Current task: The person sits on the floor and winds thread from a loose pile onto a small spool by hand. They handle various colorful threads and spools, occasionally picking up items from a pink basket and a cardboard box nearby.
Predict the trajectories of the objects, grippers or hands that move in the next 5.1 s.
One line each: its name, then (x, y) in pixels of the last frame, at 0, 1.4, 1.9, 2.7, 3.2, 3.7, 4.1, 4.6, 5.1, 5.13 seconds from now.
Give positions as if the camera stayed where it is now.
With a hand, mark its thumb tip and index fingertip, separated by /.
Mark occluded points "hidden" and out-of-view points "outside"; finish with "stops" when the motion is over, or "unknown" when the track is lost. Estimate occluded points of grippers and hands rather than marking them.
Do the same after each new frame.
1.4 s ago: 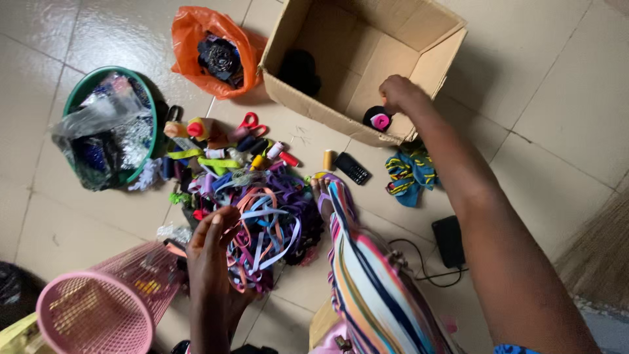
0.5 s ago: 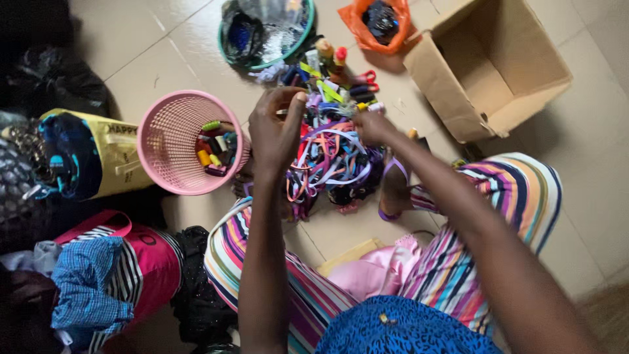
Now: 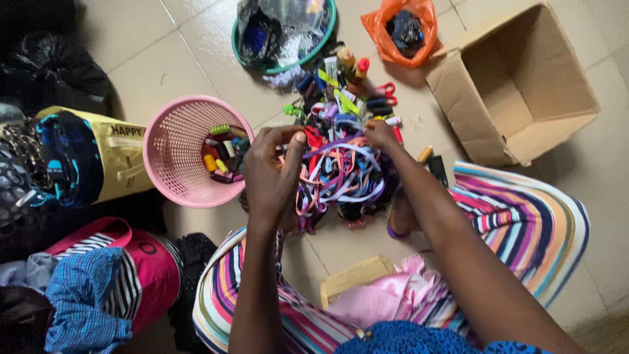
golden thread spool: (425, 154) (425, 154) (425, 154) (407, 140) (381, 139) (25, 155) outside (352, 173) (27, 187) (25, 191)
left hand: (300, 134)/(300, 131) (356, 132)/(357, 130) (354, 142)/(350, 138) (351, 139)/(347, 136) (375, 143)/(369, 134) (33, 171)/(57, 153) outside (327, 163)/(347, 160) (19, 200)/(78, 186) (18, 202)/(75, 187)
right hand: (362, 129)/(362, 129) (341, 159)/(346, 155) (370, 150)/(367, 148) (402, 146)/(410, 140) (379, 148)/(381, 123) (430, 116)/(425, 123) (582, 25)/(550, 50) (372, 138)/(360, 141) (380, 129)/(369, 135) (382, 128)/(370, 135)

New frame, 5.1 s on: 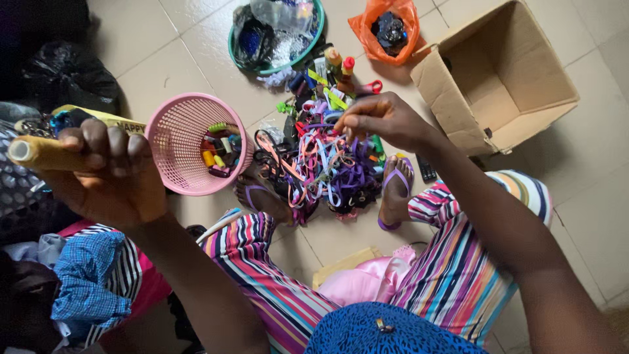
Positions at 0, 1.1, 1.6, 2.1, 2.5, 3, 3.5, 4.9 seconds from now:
golden thread spool: (44, 153) (320, 106) (262, 98) (285, 144) (278, 125) (266, 96) (311, 121) (301, 148)
left hand: (40, 167)/(85, 157) (302, 97)/(307, 106) (282, 87)/(288, 89) (301, 108)/(307, 121) (298, 100)/(300, 118) (283, 80)/(295, 86) (313, 96)/(314, 102) (301, 95)/(302, 90)
right hand: (352, 118)/(344, 125) (330, 91)/(305, 91) (319, 110)/(320, 116) unknown

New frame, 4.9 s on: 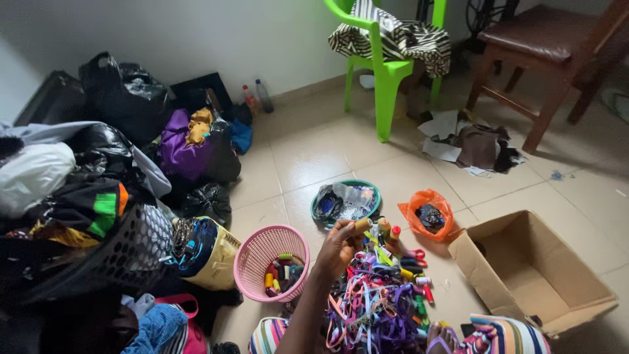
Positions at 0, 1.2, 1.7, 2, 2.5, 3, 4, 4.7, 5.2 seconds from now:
golden thread spool: (360, 226) (363, 231) (363, 222) (371, 238) (364, 233) (359, 225) (368, 236) (362, 226) (363, 234)
right hand: (383, 246)/(386, 238) (427, 233)/(421, 218) (369, 232)/(369, 233) (374, 226)/(376, 227) (367, 228)/(368, 227) (361, 228)/(363, 227) (368, 227)/(367, 227) (366, 226)/(363, 226) (365, 223)/(363, 224)

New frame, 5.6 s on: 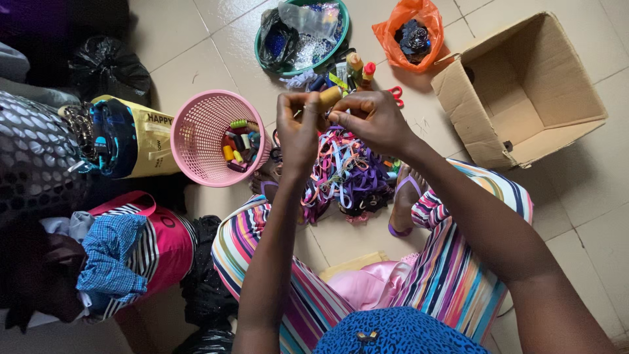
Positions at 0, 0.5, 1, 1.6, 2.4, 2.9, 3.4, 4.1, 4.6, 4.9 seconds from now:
golden thread spool: (328, 97) (345, 106) (338, 109) (332, 102) (333, 91) (330, 100) (331, 104) (340, 106) stops
left hand: (313, 95)/(312, 99) (327, 105)/(329, 101) (339, 110)/(330, 103) (331, 107)/(320, 101) (325, 98)/(322, 93) (333, 104)/(318, 103) (332, 108)/(318, 110) (334, 105)/(331, 107) (343, 116)/(339, 96) (341, 117)/(335, 93)
right hand: (334, 117)/(333, 114) (350, 104)/(346, 104) (347, 102)/(346, 102) (341, 113)/(340, 109) (346, 103)/(343, 105) (341, 109)/(346, 103) (337, 113)/(342, 104) (345, 109)/(345, 102) (351, 105)/(351, 100) (351, 101)/(350, 97)

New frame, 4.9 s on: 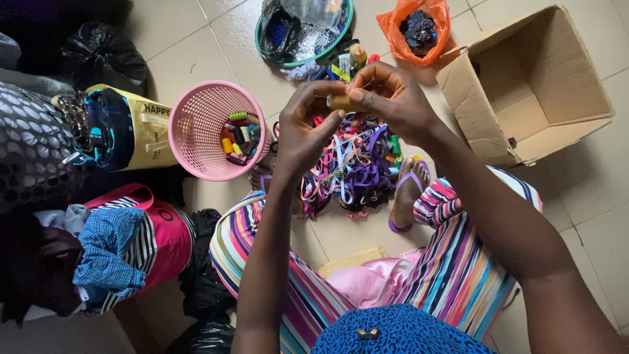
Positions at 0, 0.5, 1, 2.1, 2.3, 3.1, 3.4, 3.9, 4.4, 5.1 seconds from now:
golden thread spool: (342, 101) (342, 101) (342, 98) (338, 92) (368, 95) (259, 130) stops
left hand: (344, 111)/(339, 87) (341, 105)/(339, 91) (337, 103)/(337, 97) (334, 97)/(332, 90) (353, 103)/(340, 91) (332, 110)/(326, 100) (271, 110)/(263, 104) (286, 135)/(274, 126) (288, 129)/(273, 124) (317, 150)/(307, 144)
right hand: (355, 95)/(353, 91) (355, 93)/(351, 90) (353, 95)/(350, 90) (351, 89)/(345, 85) (365, 97)/(353, 93) (322, 136)/(322, 134) (355, 114)/(354, 118) (334, 85)/(329, 76) (339, 99)/(332, 94) (337, 105)/(331, 93)

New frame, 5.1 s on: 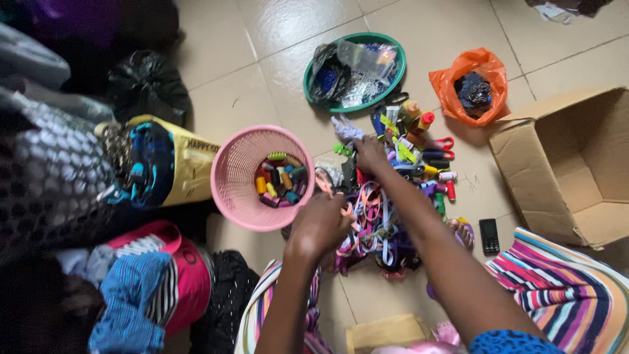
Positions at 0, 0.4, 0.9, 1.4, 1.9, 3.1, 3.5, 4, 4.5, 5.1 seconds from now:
navy thread spool: (378, 123) (378, 123) (413, 178) (393, 178) hidden hidden hidden hidden hidden hidden
royal blue thread spool: hidden hidden hidden hidden (367, 112) (367, 112) (398, 154) (427, 151) (418, 140) (416, 155)
left hand: (350, 216)/(339, 206) (342, 199)/(330, 190) (391, 184)/(387, 174) (324, 128)/(321, 128) (297, 144)/(293, 144) (362, 197)/(357, 186) (379, 159)/(371, 149) (423, 160)/(418, 140) (417, 158)/(414, 129) (410, 154)/(422, 130)
right hand: (359, 154)/(354, 141) (356, 151)/(353, 139) (421, 195)/(410, 177) (401, 189)/(393, 175) (329, 191)/(326, 183) (358, 132)/(363, 126) (404, 159)/(403, 147) (433, 166)/(418, 145) (435, 156)/(419, 158) (459, 142)/(443, 144)

